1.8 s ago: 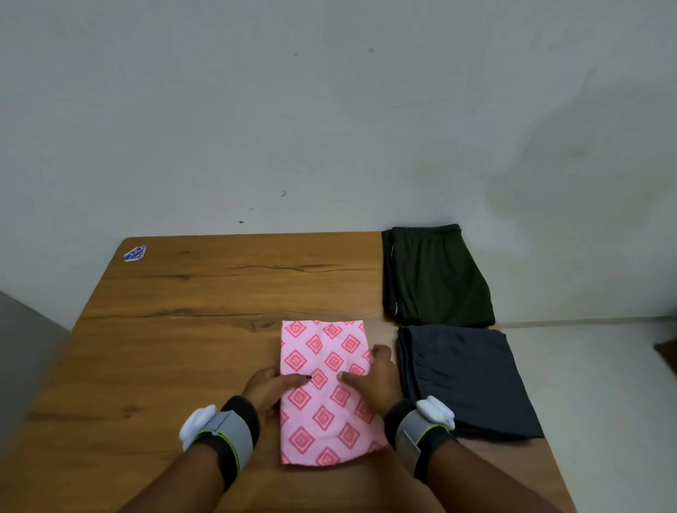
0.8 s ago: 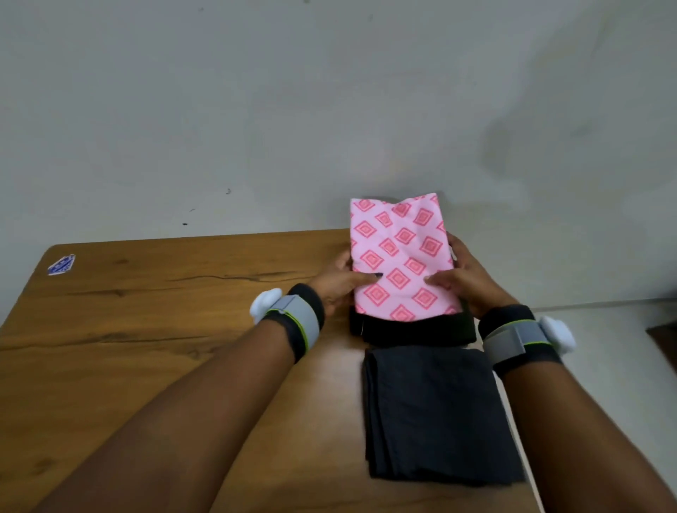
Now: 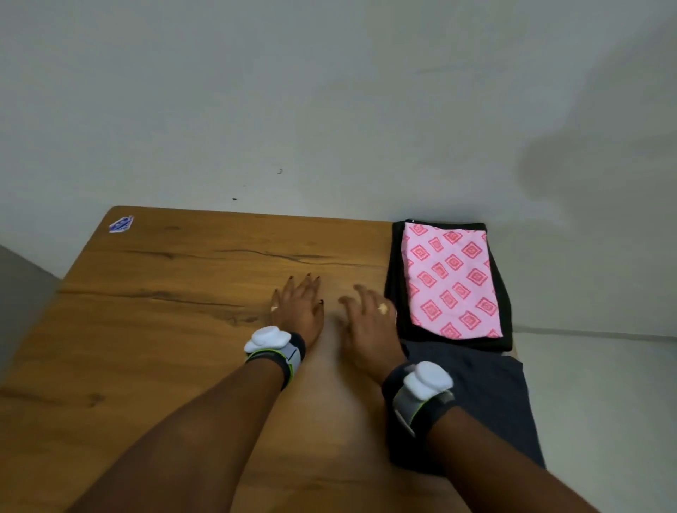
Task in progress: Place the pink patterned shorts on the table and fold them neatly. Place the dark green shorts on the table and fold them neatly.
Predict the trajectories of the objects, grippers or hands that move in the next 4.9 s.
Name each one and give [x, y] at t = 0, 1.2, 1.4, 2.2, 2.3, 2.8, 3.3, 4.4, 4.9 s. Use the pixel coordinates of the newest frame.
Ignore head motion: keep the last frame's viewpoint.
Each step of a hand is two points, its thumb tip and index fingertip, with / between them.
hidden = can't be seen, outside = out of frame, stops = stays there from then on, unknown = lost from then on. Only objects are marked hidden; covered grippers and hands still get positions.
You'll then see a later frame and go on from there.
left hand: [319, 300]/[317, 276] outside unknown
right hand: [351, 327]/[346, 305] outside outside outside outside outside outside outside outside

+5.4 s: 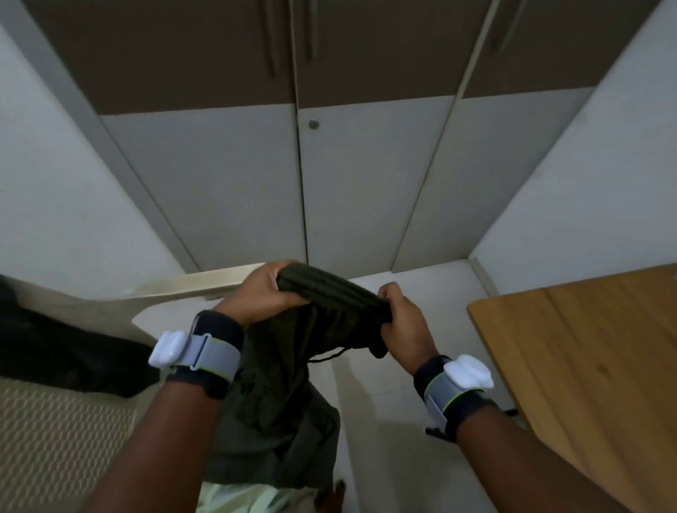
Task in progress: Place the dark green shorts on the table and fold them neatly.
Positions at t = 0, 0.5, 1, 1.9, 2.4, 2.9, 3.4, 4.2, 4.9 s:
dark green shorts: [301, 333] [488, 247] outside outside outside outside outside outside outside
left hand: [313, 303]/[312, 283] [468, 193]/[467, 156] outside outside outside outside outside outside outside
right hand: [390, 325]/[381, 308] [582, 273]/[584, 266] outside outside outside outside outside outside outside

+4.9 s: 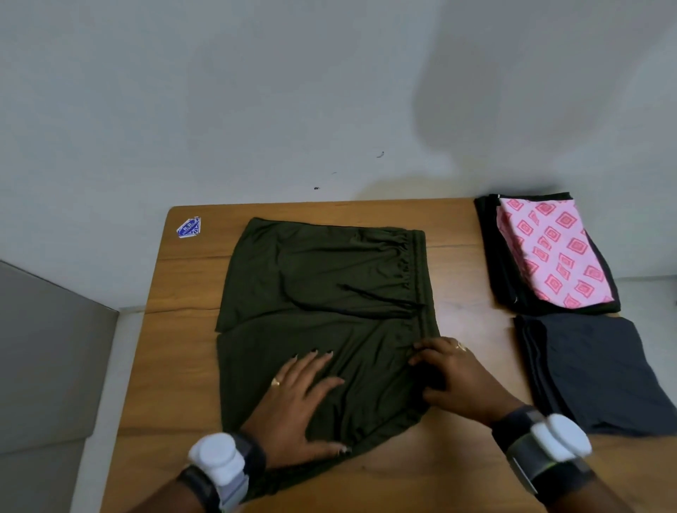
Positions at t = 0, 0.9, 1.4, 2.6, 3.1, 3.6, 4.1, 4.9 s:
dark green shorts: [323, 338] [337, 304] [339, 280] [344, 295] [352, 323] [357, 328] [356, 357] [347, 363]
left hand: [347, 446]/[342, 382] [235, 311]/[243, 298] [255, 219]/[257, 212] [244, 352]/[254, 340] [236, 393]/[254, 379] [331, 350]/[305, 318] [314, 356]/[297, 325] [259, 288]/[265, 287]
right hand: [424, 395]/[411, 364] [456, 309]/[448, 306] [419, 238]/[419, 244] [444, 338]/[441, 312] [466, 373]/[456, 349] [392, 342]/[402, 306] [391, 360]/[397, 336] [318, 292]/[312, 285]

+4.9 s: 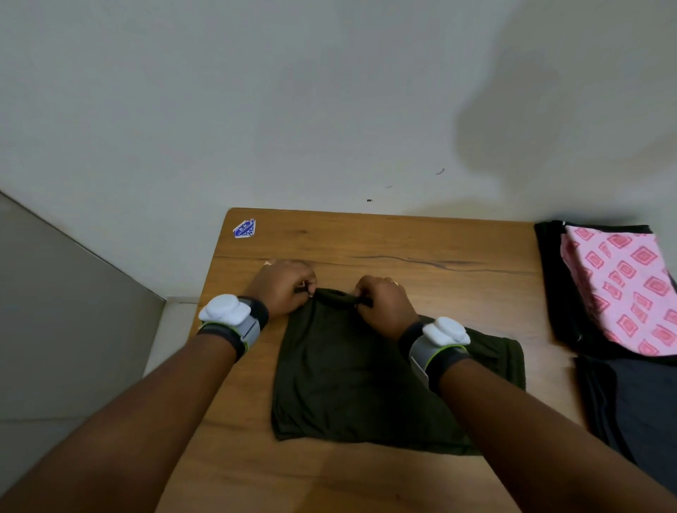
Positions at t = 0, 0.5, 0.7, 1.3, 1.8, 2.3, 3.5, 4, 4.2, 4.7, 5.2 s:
dark green shorts: [386, 381] [398, 387] [399, 386] [404, 387] [331, 379] [314, 383] [329, 373] [327, 373] [327, 376] [377, 399] [483, 435]
left hand: [305, 293]/[311, 294] [312, 346]/[315, 332] [367, 345]/[357, 312] [371, 373]/[360, 329] [333, 380]/[318, 338] [312, 363]/[282, 324] [357, 352]/[355, 320] [330, 363]/[325, 332] [326, 362]/[311, 322] [352, 372]/[329, 333] [440, 403]/[398, 373]
right hand: [362, 304]/[357, 296] [366, 360]/[364, 346] [423, 348]/[433, 320] [484, 364]/[507, 355] [305, 339]/[331, 285] [335, 345]/[331, 329] [342, 403]/[358, 363] [333, 357]/[347, 320] [334, 359]/[350, 321] [381, 382]/[397, 339] [476, 412]/[479, 363]

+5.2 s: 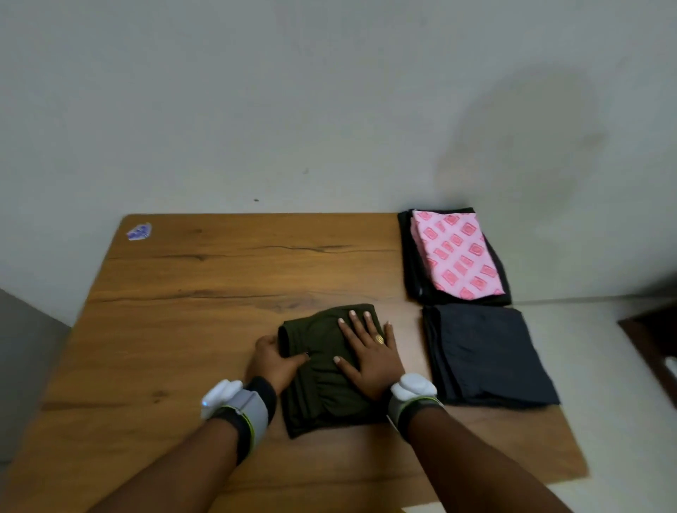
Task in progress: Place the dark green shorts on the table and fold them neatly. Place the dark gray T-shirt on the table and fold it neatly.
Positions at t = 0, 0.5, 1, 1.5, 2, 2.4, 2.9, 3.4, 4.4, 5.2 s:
dark green shorts: [333, 368] [345, 368] [346, 375] [385, 320] [465, 238] [457, 250] stops
left hand: [309, 355]/[279, 339] [325, 347]/[303, 346] [322, 370]/[302, 321] [364, 339]/[357, 275] [446, 254]/[435, 202] [441, 267]/[423, 223] [327, 290]/[314, 265] [74, 464]/[55, 439] unknown
right hand: [337, 357]/[342, 319] [374, 361]/[369, 336] [379, 390]/[369, 340] [423, 335]/[406, 282] [492, 248]/[477, 209] [478, 253]/[467, 227] [362, 285]/[356, 275] [168, 396]/[168, 366] unknown

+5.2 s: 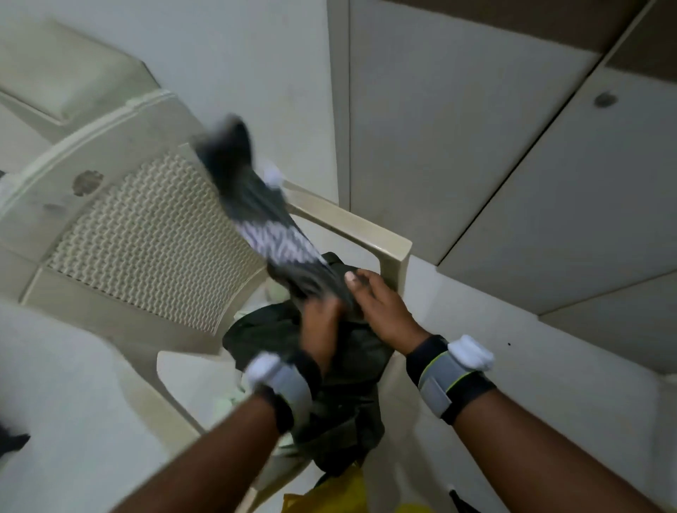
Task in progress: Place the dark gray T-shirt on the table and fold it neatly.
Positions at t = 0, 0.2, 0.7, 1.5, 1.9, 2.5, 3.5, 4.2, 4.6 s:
dark gray printed T-shirt: [275, 233] [406, 400] [433, 355] outside outside outside hidden outside outside
left hand: [342, 299]/[345, 307] [398, 384]/[411, 397] [413, 297]/[435, 315] unknown
right hand: [345, 278]/[351, 276] [373, 355]/[376, 358] [435, 366]/[443, 350] unknown

